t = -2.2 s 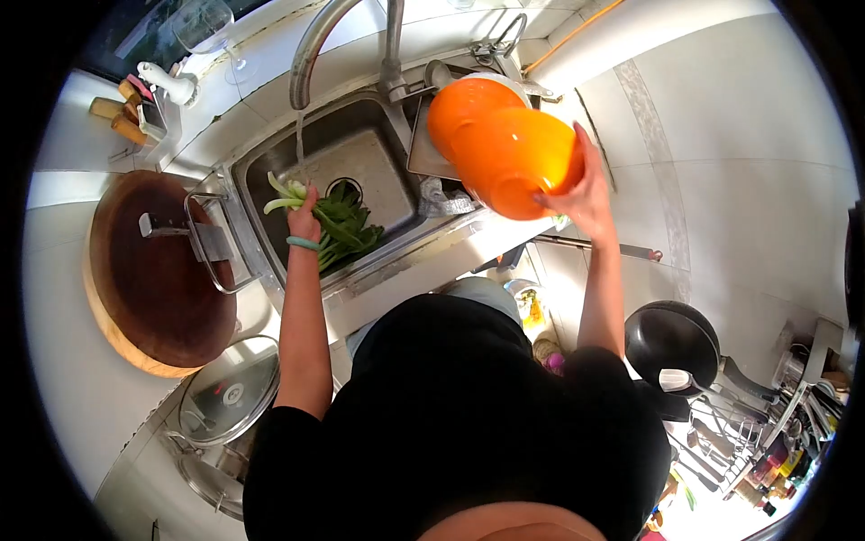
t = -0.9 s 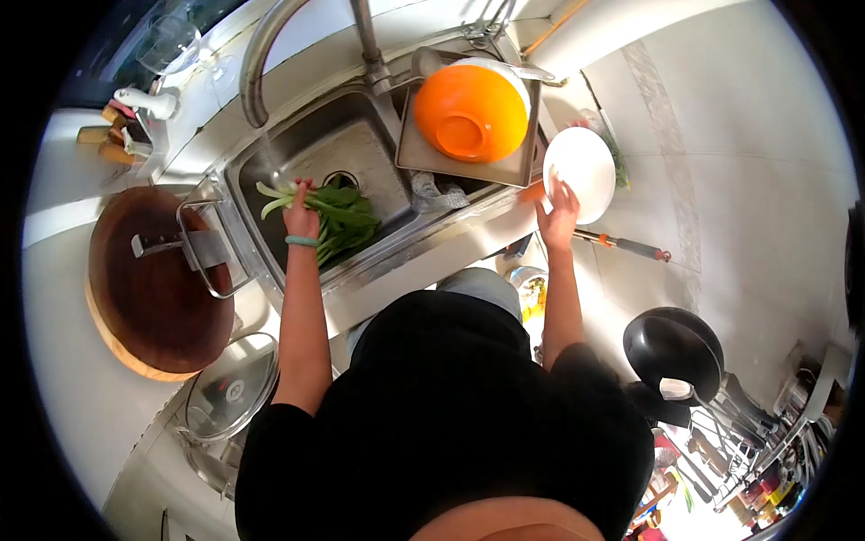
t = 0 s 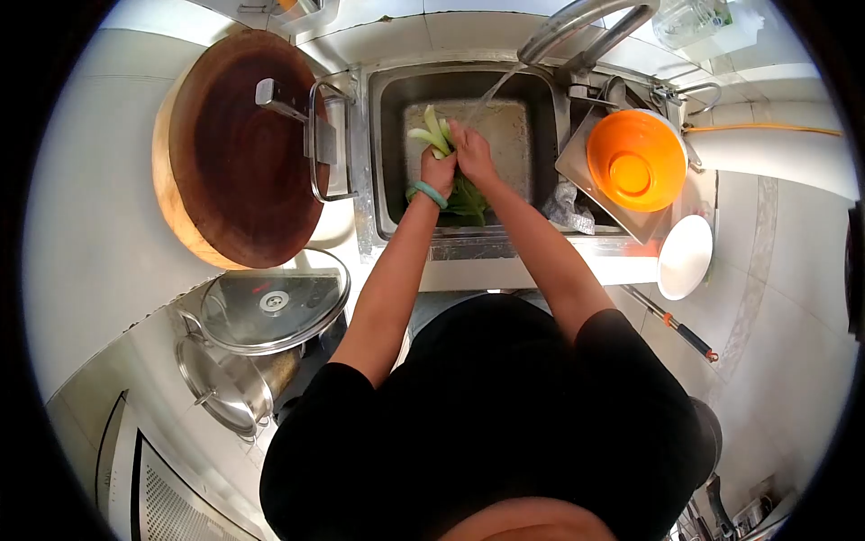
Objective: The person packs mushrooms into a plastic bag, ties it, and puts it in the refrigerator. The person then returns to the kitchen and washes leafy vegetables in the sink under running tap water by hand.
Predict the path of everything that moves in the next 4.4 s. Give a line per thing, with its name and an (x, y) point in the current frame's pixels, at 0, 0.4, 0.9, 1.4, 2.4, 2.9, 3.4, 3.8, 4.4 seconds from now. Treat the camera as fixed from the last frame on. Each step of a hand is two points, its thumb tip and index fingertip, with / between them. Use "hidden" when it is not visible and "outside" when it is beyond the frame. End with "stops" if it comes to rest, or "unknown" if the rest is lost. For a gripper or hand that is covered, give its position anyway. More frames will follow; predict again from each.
bunch of loose bok choy leaves: (447, 162) (460, 170) (467, 172) (461, 169) (467, 162) (466, 157) (521, 137) (531, 151) (716, 254)
left hand: (460, 146)/(453, 132) (466, 153)/(465, 138) (474, 159)/(476, 145) (478, 155)/(474, 134) (442, 111)/(463, 108) (450, 102)/(458, 95) (429, 185)/(427, 175) (454, 164)/(438, 153) (428, 159)/(421, 151)
right hand: (449, 126)/(457, 141) (447, 128)/(453, 109) (461, 112)/(464, 117) (466, 109)/(459, 104) (454, 141)/(468, 111) (454, 143)/(468, 109) (516, 127)/(533, 110) (533, 140)/(543, 130) (752, 262)/(750, 253)

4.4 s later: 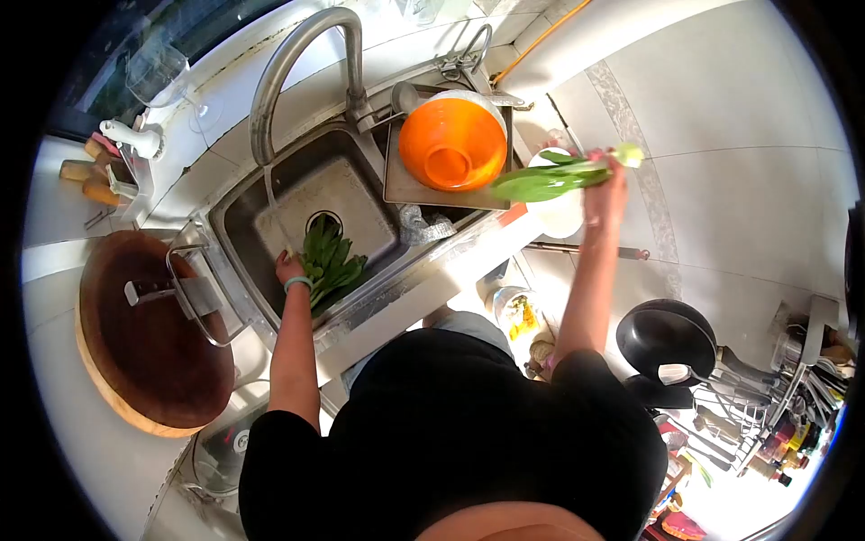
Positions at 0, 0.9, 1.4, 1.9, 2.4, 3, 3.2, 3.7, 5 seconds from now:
left hand: (292, 253)/(284, 250) (295, 248)/(287, 243) (293, 232)/(295, 225) (287, 236)/(286, 230) (294, 236)/(293, 230) (292, 240)/(293, 229) (294, 240)/(297, 232) (294, 236)/(299, 239) (290, 241)/(296, 245)
right hand: (608, 157)/(602, 150) (560, 170)/(584, 173) (336, 251)/(330, 234) (303, 245)/(299, 233) (299, 237)/(302, 235) (303, 240)/(303, 236) (302, 247)/(303, 241) (305, 238)/(303, 234) (301, 250)/(298, 242)

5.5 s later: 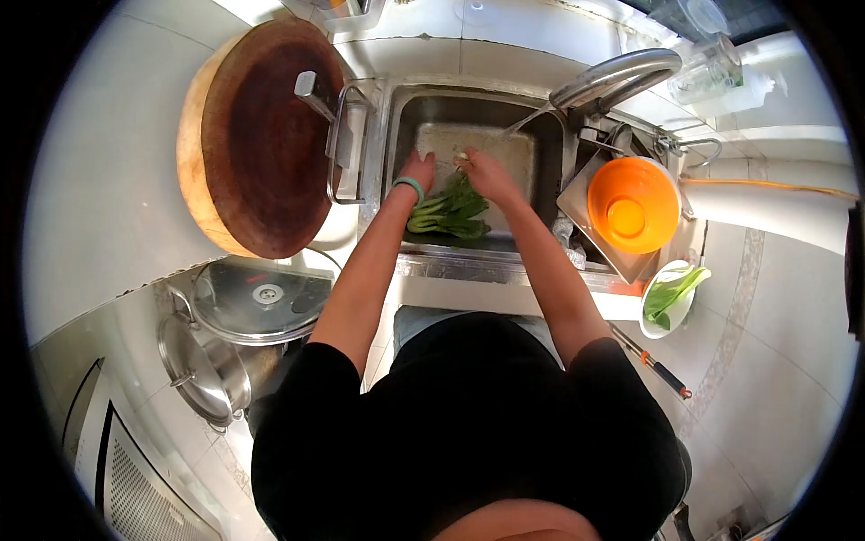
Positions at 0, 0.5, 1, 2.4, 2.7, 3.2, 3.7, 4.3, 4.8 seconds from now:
small bok choy heart: (462, 181) (494, 189) (649, 262) (664, 292) stops
head of bok choy: (441, 216) (484, 217) (621, 232) (597, 241) (484, 207) (502, 208) (491, 199) (491, 178) (512, 174)
left hand: (427, 169)/(429, 164) (430, 215)/(424, 206) (453, 187)/(446, 164) (475, 171)/(464, 147) (465, 180)/(462, 152) (458, 164)/(457, 159) (464, 165)/(454, 151) (466, 157)/(464, 148) (456, 145)/(463, 139)
right hand: (461, 163)/(463, 158) (502, 186)/(502, 179) (641, 263)/(644, 254) (471, 176)/(473, 146) (471, 171)/(470, 151) (466, 163)/(466, 153) (467, 166)/(463, 152) (477, 161)/(466, 149) (474, 152)/(474, 148)

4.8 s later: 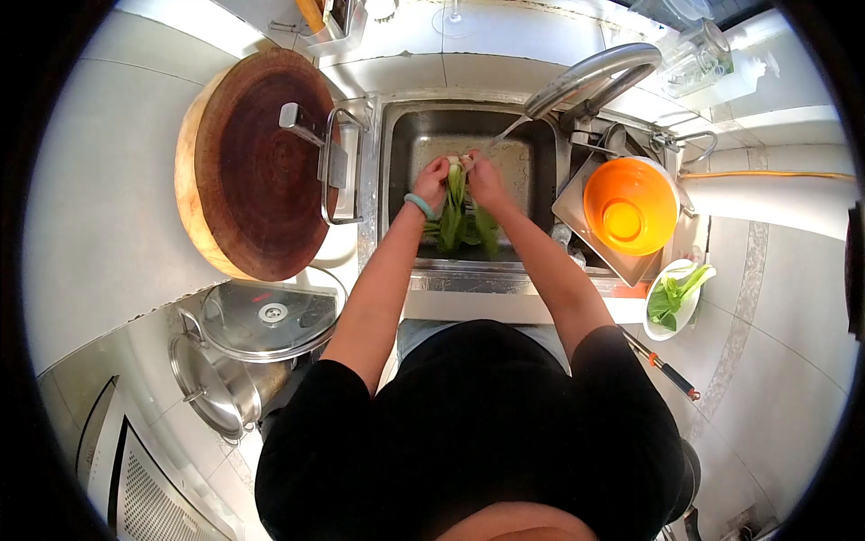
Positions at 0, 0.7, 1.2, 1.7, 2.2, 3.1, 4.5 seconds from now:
head of bok choy: (456, 203) (457, 207) (459, 202) (446, 184) (458, 204) stops
left hand: (447, 159)/(454, 152) (449, 179)/(442, 155) (445, 170)/(441, 159) (440, 179)/(441, 165) (440, 171)/(442, 162) (452, 169)/(447, 157) (454, 178)/(449, 167)
right hand: (465, 164)/(465, 160) (455, 180)/(449, 164) (461, 163)/(457, 152) (461, 171)/(451, 161) (453, 170)/(454, 158) (460, 164)/(459, 150) (444, 168)/(444, 156)

